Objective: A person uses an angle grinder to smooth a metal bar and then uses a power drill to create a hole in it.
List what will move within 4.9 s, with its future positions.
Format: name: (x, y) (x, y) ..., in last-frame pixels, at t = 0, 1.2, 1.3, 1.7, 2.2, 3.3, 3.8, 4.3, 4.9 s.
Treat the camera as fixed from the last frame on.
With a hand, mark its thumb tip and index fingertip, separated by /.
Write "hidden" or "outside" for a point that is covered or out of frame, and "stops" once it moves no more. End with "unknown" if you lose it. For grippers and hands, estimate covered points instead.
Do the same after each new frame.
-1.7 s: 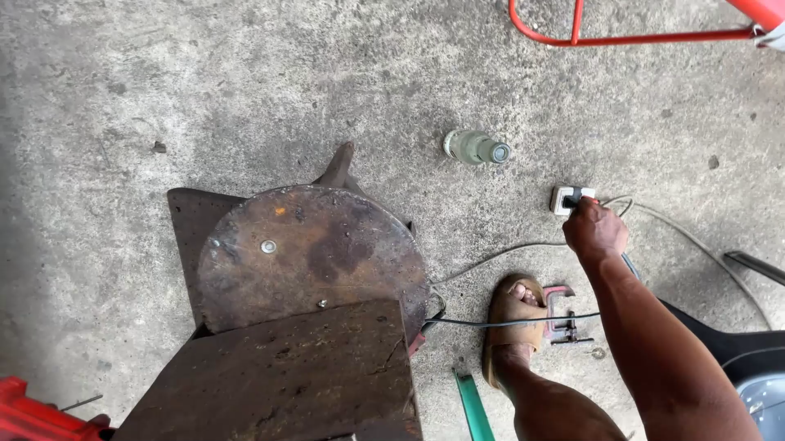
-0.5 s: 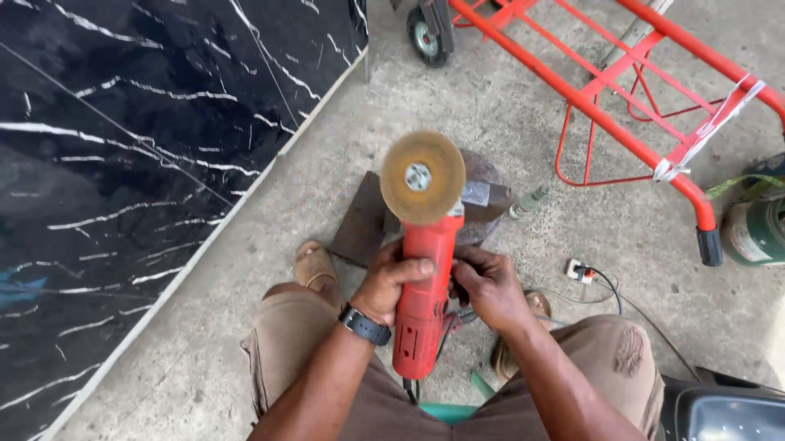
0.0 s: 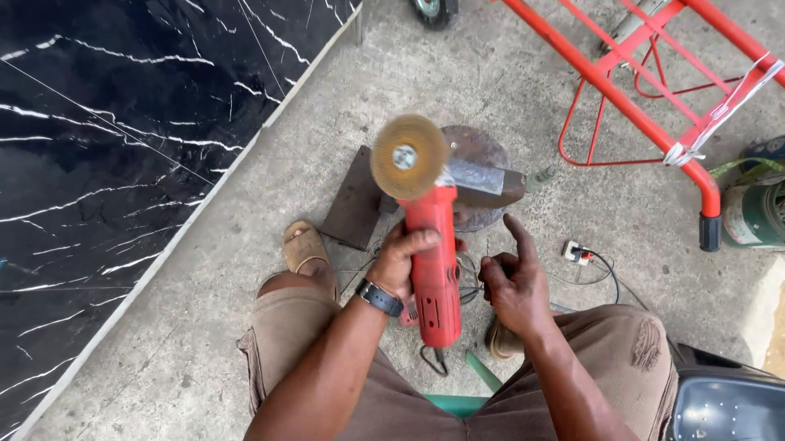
red angle grinder: (429, 227) (381, 191) (384, 189) (380, 181) (391, 178) (383, 180) stops
thin metal drill bit: hidden (451, 283) (460, 279) (449, 214) (432, 197) (426, 201) stops
left hand: (450, 234)/(449, 211) (405, 189)/(380, 177) (409, 191)/(378, 170) (412, 194)/(374, 176) (418, 199)/(375, 188) stops
right hand: (484, 263)/(489, 233) (473, 278)/(468, 262) (490, 268)/(490, 254) (449, 218)/(443, 206) (433, 202)/(423, 198) (428, 212)/(423, 208) (430, 211)/(418, 208) (428, 212)/(422, 210) (430, 213)/(428, 207)

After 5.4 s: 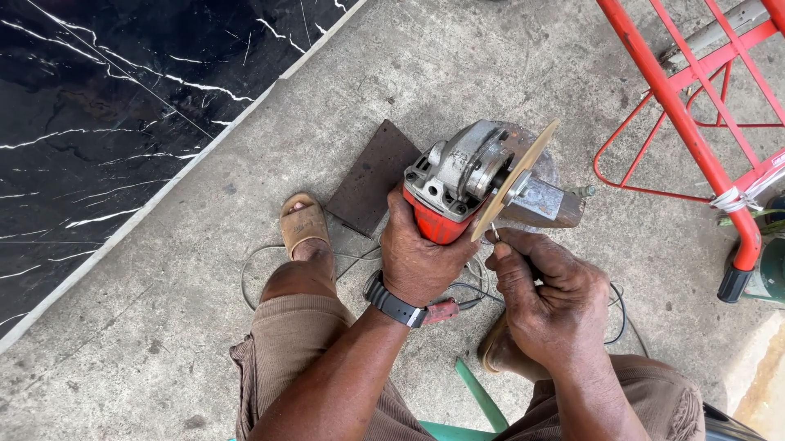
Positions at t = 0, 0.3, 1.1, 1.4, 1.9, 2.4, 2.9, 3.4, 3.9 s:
thin metal drill bit: (495, 234) (497, 232) (553, 274) (550, 273) (497, 244) (495, 239) (498, 234) (508, 236) (505, 243)
right hand: (505, 248)/(496, 238) (505, 246)/(496, 239) (551, 285)/(532, 276) (545, 289)/(527, 277) (503, 258)/(487, 250) (503, 252)/(492, 244) (505, 249)/(498, 237) (517, 244)/(507, 233) (507, 259)/(514, 242)

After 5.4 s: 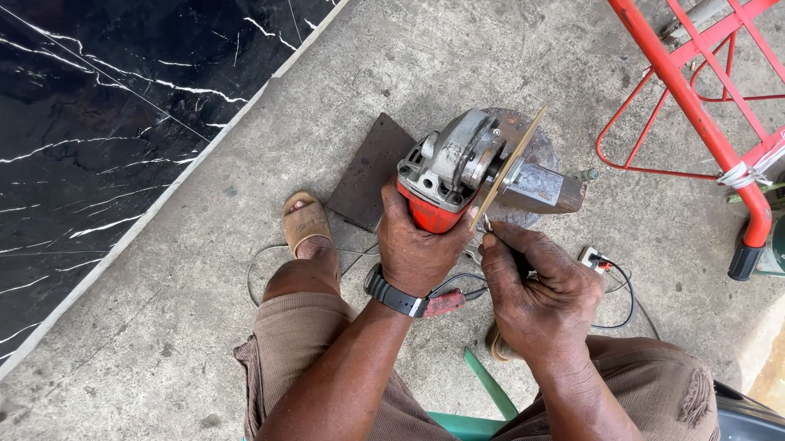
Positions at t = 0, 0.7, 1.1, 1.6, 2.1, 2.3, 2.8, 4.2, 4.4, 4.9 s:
red angle grinder: (439, 186) (438, 187) (413, 174) (415, 173) (426, 179) (430, 179) stops
thin metal drill bit: (488, 225) (489, 222) (516, 226) (522, 244) (485, 224) (478, 220) (481, 221) (495, 225) (489, 225) (486, 222)
left hand: (473, 211)/(417, 182) (473, 212)/(415, 177) (458, 198)/(406, 172) (456, 198)/(404, 168) (465, 202)/(413, 173) (464, 201)/(413, 170) stops
right hand: (493, 241)/(496, 230) (497, 239)/(496, 226) (510, 234)/(507, 226) (522, 246)/(516, 236) (479, 238)/(484, 228) (480, 236)/(486, 227) (486, 228)/(492, 222) (494, 232)/(482, 226) stops

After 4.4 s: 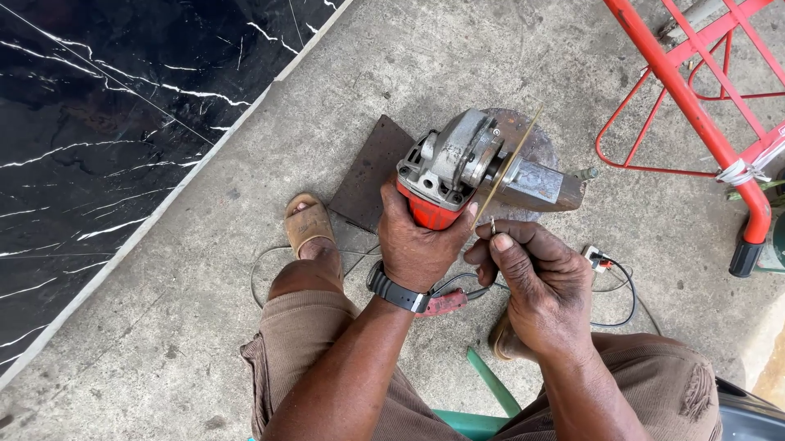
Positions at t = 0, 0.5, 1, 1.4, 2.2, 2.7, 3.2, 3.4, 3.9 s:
red angle grinder: (437, 184) (439, 185) (437, 184) (430, 179) (432, 180) (431, 198) (430, 210) (435, 217) (436, 230)
thin metal drill bit: (493, 227) (490, 224) (490, 222) (509, 217) (545, 265) (513, 240) (505, 282) (507, 288) (521, 310)
left hand: (470, 207)/(414, 172) (471, 207)/(416, 170) (471, 206)/(414, 171) (465, 202)/(414, 174) (471, 206)/(414, 182) (468, 202)/(426, 167) (442, 193)/(449, 201) (448, 197)/(453, 203) (455, 205)/(457, 212)
right hand: (492, 233)/(480, 231) (495, 233)/(486, 233) (497, 228)/(489, 230) (505, 226)/(504, 215) (539, 268)/(539, 258) (511, 257)/(511, 249) (482, 327)/(494, 285) (486, 331)/(497, 294) (481, 352)/(500, 301)

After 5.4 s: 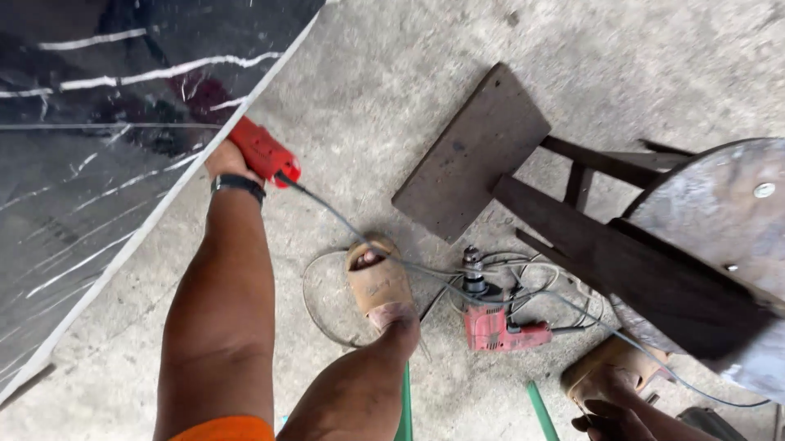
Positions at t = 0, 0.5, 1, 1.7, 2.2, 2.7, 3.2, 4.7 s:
red power drill: (488, 321) (488, 321) (488, 321) (488, 321) (471, 308) (479, 336) (498, 395) outside
thin metal drill bit: hidden hidden (567, 416) outside outside outside outside outside
left hand: (221, 126)/(234, 127) (214, 117)/(232, 119) (240, 137)/(236, 150) (487, 304)/(465, 304) (475, 266)/(446, 249) (478, 316)/(431, 307) (515, 407)/(494, 389) outside

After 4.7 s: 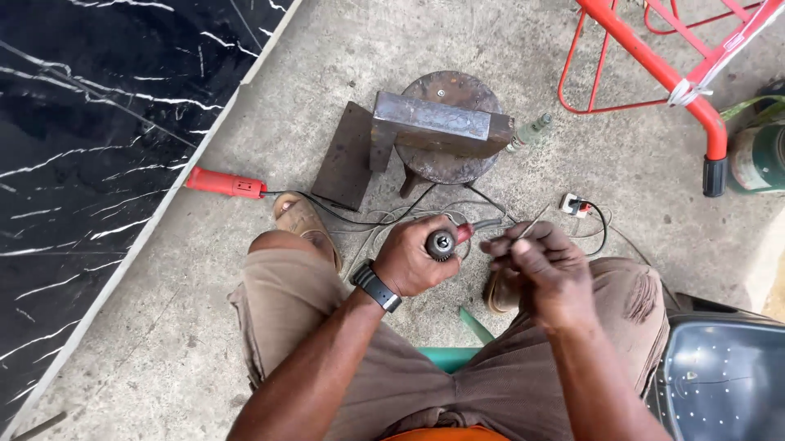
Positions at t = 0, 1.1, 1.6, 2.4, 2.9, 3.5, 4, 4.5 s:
red power drill: (446, 241) (433, 271) (433, 268) (423, 251) (417, 299) (435, 295) stops
thin metal drill bit: (530, 228) (451, 255) (441, 263) (423, 238) (404, 203) (395, 189) (393, 183) (391, 183)
left hand: (452, 260)/(451, 246) (443, 289)/(432, 269) (443, 287)/(430, 266) (432, 266)/(423, 255) (428, 237)/(419, 229) (391, 179)/(402, 184) (388, 174)/(401, 179) (388, 174)/(402, 177)
right hand: (518, 242)/(515, 233) (435, 271)/(439, 268) (428, 272)/(430, 274) (416, 245)/(424, 244) (421, 280)/(428, 257) (453, 287)/(436, 293) (452, 282)/(422, 283) (452, 281)/(425, 284)

